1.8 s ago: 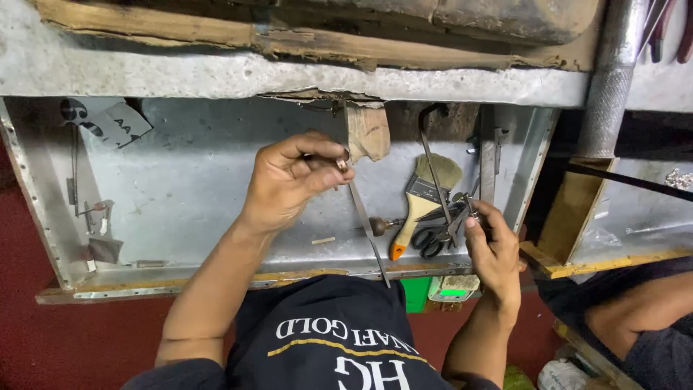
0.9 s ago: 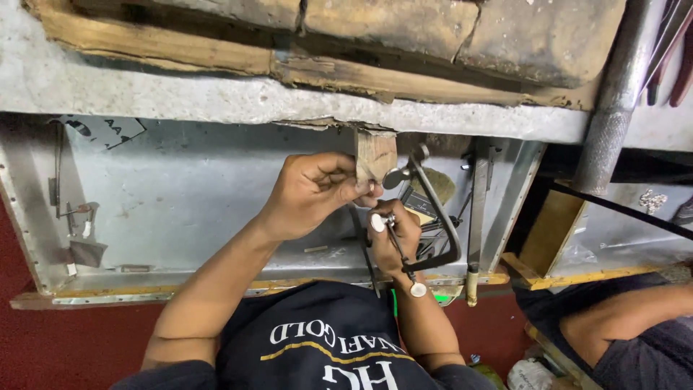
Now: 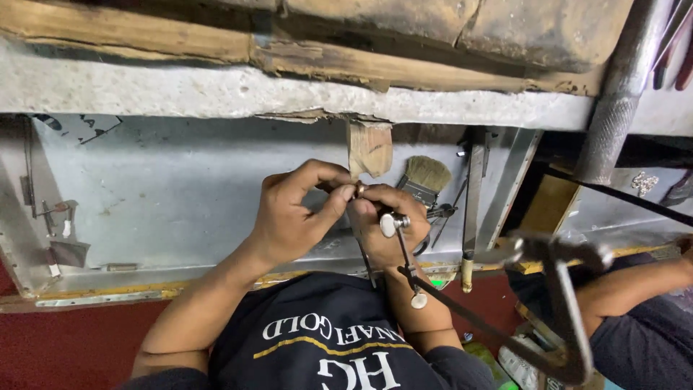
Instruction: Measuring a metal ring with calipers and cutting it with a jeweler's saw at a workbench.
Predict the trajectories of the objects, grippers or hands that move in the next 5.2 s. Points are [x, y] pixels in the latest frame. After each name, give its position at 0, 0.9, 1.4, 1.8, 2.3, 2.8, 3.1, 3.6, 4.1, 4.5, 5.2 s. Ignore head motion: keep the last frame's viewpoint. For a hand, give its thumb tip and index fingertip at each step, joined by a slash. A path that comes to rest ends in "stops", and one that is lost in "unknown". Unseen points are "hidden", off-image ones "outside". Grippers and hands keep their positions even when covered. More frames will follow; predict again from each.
small metal ring: [358, 188] [359, 181] [357, 185] [357, 183] [338, 184] [342, 196] [345, 215] [343, 192] [347, 181] [333, 185] [342, 195]
jeweler's saw: [509, 303] [376, 211] [387, 210] [386, 209] [366, 256] [443, 174] [445, 146] stops
steel divider calipers: [440, 212] [440, 212] [440, 212] [440, 212] hidden hidden hidden [433, 222] [444, 220] [414, 229] [406, 235]
left hand: [347, 185]/[350, 178] [354, 191]/[354, 183] [350, 184]/[352, 184] [349, 184]/[351, 183] [339, 196]/[330, 174] [353, 210]/[340, 200] [361, 223]/[350, 217] [346, 203]/[341, 192] [349, 192]/[347, 180] [352, 227]/[334, 187] [352, 225]/[341, 197]
right hand: [362, 195]/[369, 191] [352, 198]/[352, 206] [352, 197]/[350, 209] [353, 201]/[347, 209] [372, 223]/[376, 219] [457, 193]/[472, 178] [437, 221]/[440, 219] [440, 229]/[445, 218] [461, 233]/[454, 223] [422, 233]/[417, 219] [392, 255]/[380, 245]

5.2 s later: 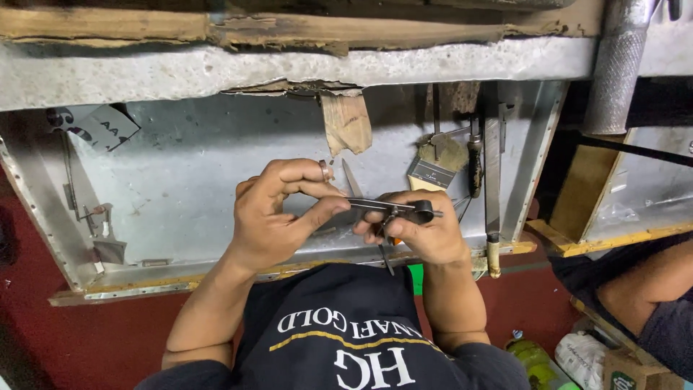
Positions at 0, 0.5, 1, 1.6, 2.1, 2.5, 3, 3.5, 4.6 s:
small metal ring: [325, 170] [323, 175] [331, 167] [335, 158] [340, 155] stops
steel divider calipers: [396, 207] [400, 198] [424, 191] [411, 190] [400, 194] stops
left hand: [339, 201]/[323, 171] [342, 202]/[321, 179] [335, 180]/[331, 172] [329, 152]/[333, 149] [332, 151]/[339, 147] [334, 150]/[341, 145] stops
right hand: [385, 229]/[375, 222] [378, 221]/[386, 212] [419, 194]/[412, 183] [394, 189]/[395, 177] [377, 189]/[379, 173] [369, 189]/[373, 172] [363, 188]/[367, 171] [354, 186]/[360, 175] [371, 188]/[372, 170]

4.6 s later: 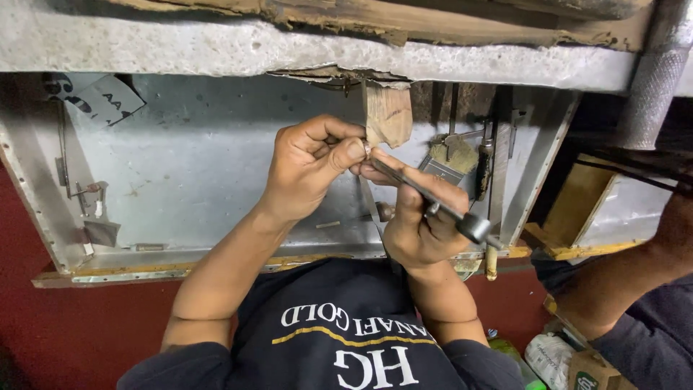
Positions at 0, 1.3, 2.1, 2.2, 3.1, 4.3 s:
jeweler's saw: [460, 118] [474, 136] [416, 188] [411, 181] [370, 202] [393, 162]
left hand: [362, 143]/[366, 137] [356, 141]/[353, 126] [353, 143]/[359, 135] [349, 142]/[354, 141] [347, 147]/[345, 149] [354, 139]/[358, 138]
right hand: [405, 188]/[403, 169] [495, 167]/[512, 141] [367, 177]/[366, 183] [363, 178]/[362, 181] [354, 178]/[357, 182] [353, 172]/[360, 180]

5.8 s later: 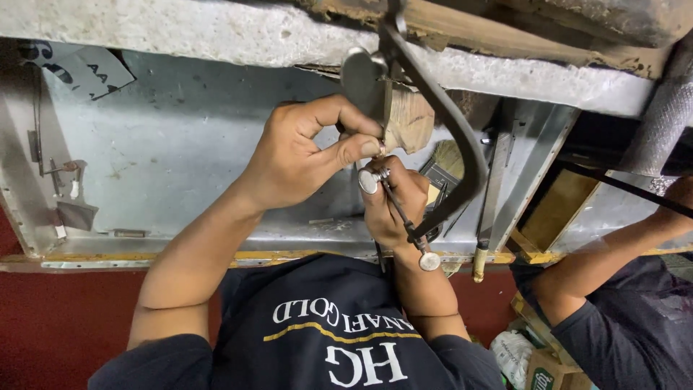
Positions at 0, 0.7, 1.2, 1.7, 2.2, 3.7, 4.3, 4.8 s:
jeweler's saw: [428, 152] [425, 137] [411, 148] [393, 183] [396, 152] [392, 172] [392, 160] [389, 162]
left hand: [378, 140]/[381, 132] [378, 137]/[383, 133] [374, 141]/[379, 135] [381, 145]/[376, 147] [377, 141]/[380, 139] [373, 143]/[377, 142] [376, 140]/[381, 142] [377, 140]/[383, 142]
right hand: [373, 175]/[367, 183] [376, 171]/[369, 177] [376, 174]/[368, 177] [373, 189]/[366, 187] [372, 169]/[367, 174] [372, 177]/[360, 176] [368, 168]/[361, 167] [371, 169]/[364, 164]

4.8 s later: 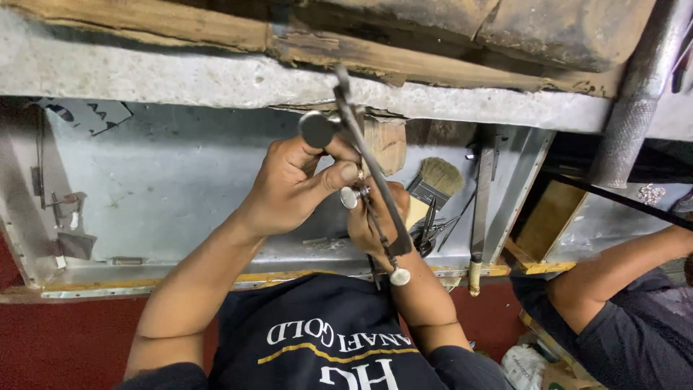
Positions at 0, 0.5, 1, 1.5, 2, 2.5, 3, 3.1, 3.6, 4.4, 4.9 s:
jeweler's saw: [374, 184] [377, 185] [376, 185] [374, 187] [371, 187] [371, 188] [366, 188] [360, 184] [362, 184] [372, 220] [371, 220]
left hand: [356, 166]/[362, 168] [356, 167]/[360, 171] [355, 167]/[360, 170] [358, 166]/[362, 172] [355, 168]/[359, 166] [355, 169]/[360, 171] [354, 168]/[357, 173] [352, 168]/[350, 172] [353, 169]/[352, 176] [352, 173]/[348, 172] [353, 171]/[345, 175]
right hand: [356, 191]/[351, 187] [356, 196]/[348, 186] [358, 197]/[353, 197] [360, 192]/[352, 196] [360, 196]/[353, 196] [365, 181]/[354, 200] [360, 196]/[356, 196] [352, 197]/[357, 194] [356, 199]/[358, 196] [359, 217]/[361, 218] [364, 216]/[361, 220]

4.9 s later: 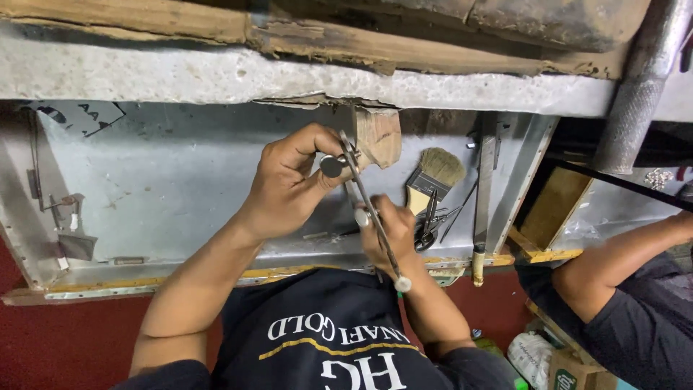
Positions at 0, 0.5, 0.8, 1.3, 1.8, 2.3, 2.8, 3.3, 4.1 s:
small metal ring: hidden [352, 167] [351, 166] [348, 166] [345, 159] stops
jeweler's saw: [369, 211] [376, 226] [473, 225] outside outside outside outside outside outside
left hand: [347, 161]/[340, 166] [346, 159]/[343, 161] [344, 158]/[343, 153] [344, 163]/[342, 157] [342, 156]/[342, 147] [342, 154]/[342, 143] [343, 156]/[345, 148] stops
right hand: [362, 208]/[360, 211] [367, 212]/[365, 218] [425, 228]/[409, 226] outside outside outside outside outside outside

